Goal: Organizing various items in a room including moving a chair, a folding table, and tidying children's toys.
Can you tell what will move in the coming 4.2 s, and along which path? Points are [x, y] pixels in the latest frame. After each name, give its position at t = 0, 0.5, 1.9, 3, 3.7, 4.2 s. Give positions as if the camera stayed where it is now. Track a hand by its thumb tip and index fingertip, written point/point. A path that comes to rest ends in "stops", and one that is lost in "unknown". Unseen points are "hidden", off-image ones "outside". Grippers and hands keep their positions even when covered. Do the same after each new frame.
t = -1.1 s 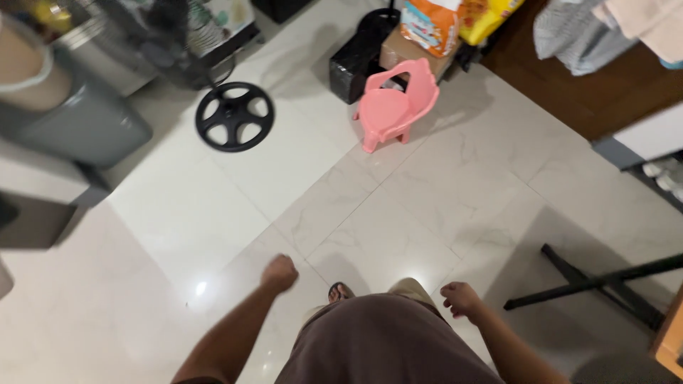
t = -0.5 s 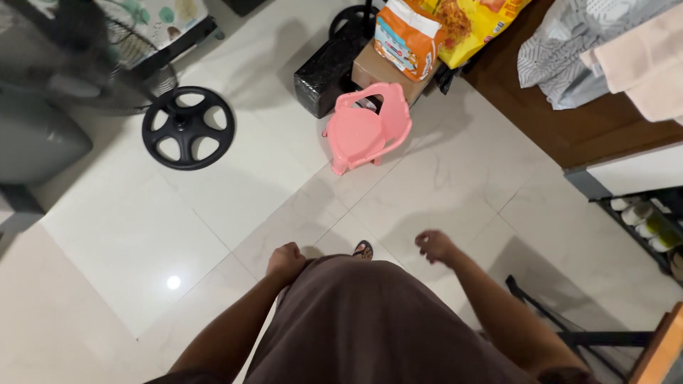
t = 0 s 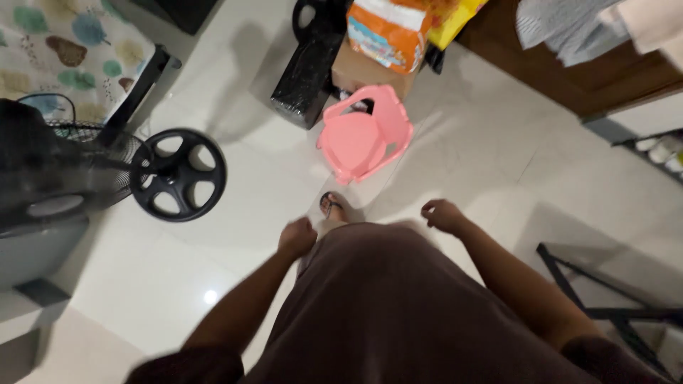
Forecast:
left hand: [312, 227]/[309, 228] [301, 164]/[298, 167] [352, 129]/[344, 125] [523, 347]/[529, 335] outside outside
right hand: [423, 216]/[422, 216] [413, 182]/[414, 183] [455, 200]/[452, 205] outside outside outside

